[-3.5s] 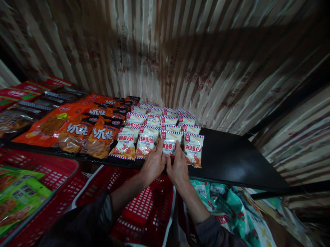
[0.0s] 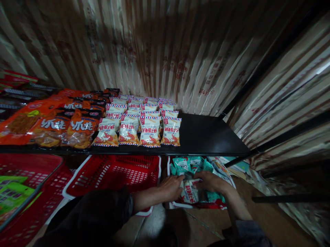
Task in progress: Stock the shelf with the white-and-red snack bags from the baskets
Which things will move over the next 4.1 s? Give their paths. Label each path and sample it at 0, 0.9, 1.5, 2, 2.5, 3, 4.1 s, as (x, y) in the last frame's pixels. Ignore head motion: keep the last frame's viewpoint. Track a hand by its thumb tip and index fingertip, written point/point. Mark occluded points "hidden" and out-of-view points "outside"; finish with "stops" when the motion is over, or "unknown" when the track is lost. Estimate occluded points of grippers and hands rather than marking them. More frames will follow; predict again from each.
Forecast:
white-and-red snack bag: (190, 191) (181, 169) (155, 145) (128, 146) (112, 132) (99, 126) (101, 118)
left hand: (181, 189)/(185, 179) (185, 178)/(182, 169) (165, 153)/(163, 147) (143, 134)/(146, 134) (115, 115)/(116, 125) (100, 109)/(103, 121) (125, 122)/(128, 126)
right hand: (196, 185)/(194, 185) (177, 154)/(180, 159) (171, 133)/(170, 136) (156, 133)/(157, 137) (147, 128)/(150, 125) (123, 146)/(131, 149) (131, 139)/(137, 138)

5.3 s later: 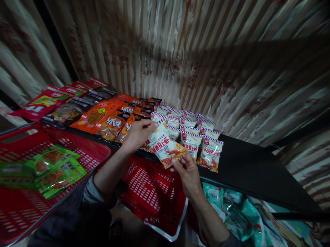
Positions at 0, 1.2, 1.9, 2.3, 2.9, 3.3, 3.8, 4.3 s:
white-and-red snack bag: (165, 145) (165, 147) (168, 146) (171, 145) (177, 142) (176, 139) (178, 141) (180, 135)
left hand: (160, 125)/(159, 128) (156, 125)/(156, 126) (158, 125)/(157, 126) (158, 127)/(159, 127) (163, 131)/(161, 125) (163, 128)/(160, 127) (163, 129)/(162, 128) (164, 121)/(166, 123)
right hand: (172, 158)/(175, 156) (182, 156)/(182, 164) (185, 154)/(187, 155) (189, 151)/(192, 152) (194, 149)/(195, 149) (188, 152)/(190, 151) (191, 153)/(193, 154) (189, 157)/(192, 157)

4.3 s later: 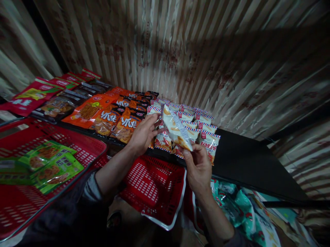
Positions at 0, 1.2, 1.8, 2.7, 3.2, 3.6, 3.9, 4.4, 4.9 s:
white-and-red snack bag: (176, 129) (167, 141) (167, 137) (160, 142) (164, 140) (173, 135) stops
left hand: (160, 114)/(162, 117) (161, 120)/(165, 122) (161, 119)/(163, 120) (158, 124)/(154, 127) (157, 121)/(155, 124) (157, 124)/(155, 127) (156, 123)/(155, 126) (155, 122)/(154, 125) (159, 122)/(157, 126)
right hand: (185, 151)/(188, 151) (181, 148)/(182, 142) (175, 150)/(176, 148) (173, 153)/(175, 150) (180, 150)/(182, 152) (187, 146)/(188, 148) (178, 150)/(182, 148) (179, 150)/(185, 148) (180, 153)/(186, 135)

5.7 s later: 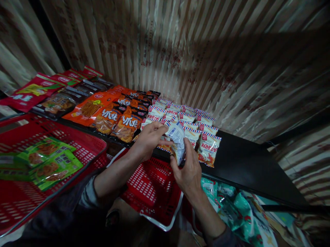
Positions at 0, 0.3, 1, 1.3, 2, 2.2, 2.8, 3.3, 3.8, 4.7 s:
white-and-red snack bag: (176, 140) (186, 139) (190, 135) (190, 134) (184, 140) (182, 141) (163, 139) (147, 137) (147, 134) (166, 138)
left hand: (170, 126)/(167, 131) (174, 127)/(174, 132) (178, 144)/(178, 135) (174, 146)/(179, 135) (175, 152)/(172, 143) (173, 151)/(169, 142) (158, 146)/(153, 141) (140, 141)/(138, 138) (141, 136)/(138, 132) (160, 142)/(157, 135)
right hand: (173, 157)/(185, 138) (182, 153)/(194, 136) (195, 147)/(195, 139) (192, 146)/(192, 139) (185, 151)/(188, 142) (181, 152)/(184, 141) (164, 151)/(167, 140) (149, 151)/(152, 138) (149, 147)/(152, 135) (168, 149)/(174, 140)

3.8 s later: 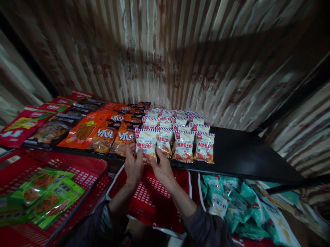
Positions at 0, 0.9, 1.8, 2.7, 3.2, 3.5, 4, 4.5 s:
white-and-red snack bag: (145, 145) (165, 146) (163, 144) (164, 144) (165, 143) (165, 143) (166, 143) (168, 142)
left hand: (140, 149)/(137, 145) (160, 151)/(155, 144) (160, 151)/(153, 142) (162, 152)/(156, 140) (164, 153)/(157, 140) (164, 152)/(158, 140) (165, 150)/(159, 139) (157, 135)/(160, 130)
right hand: (150, 157)/(151, 145) (169, 156)/(172, 145) (165, 157)/(171, 142) (166, 152)/(171, 140) (164, 142)/(174, 132) (162, 142)/(174, 131) (164, 142)/(176, 132) (166, 144)/(175, 132)

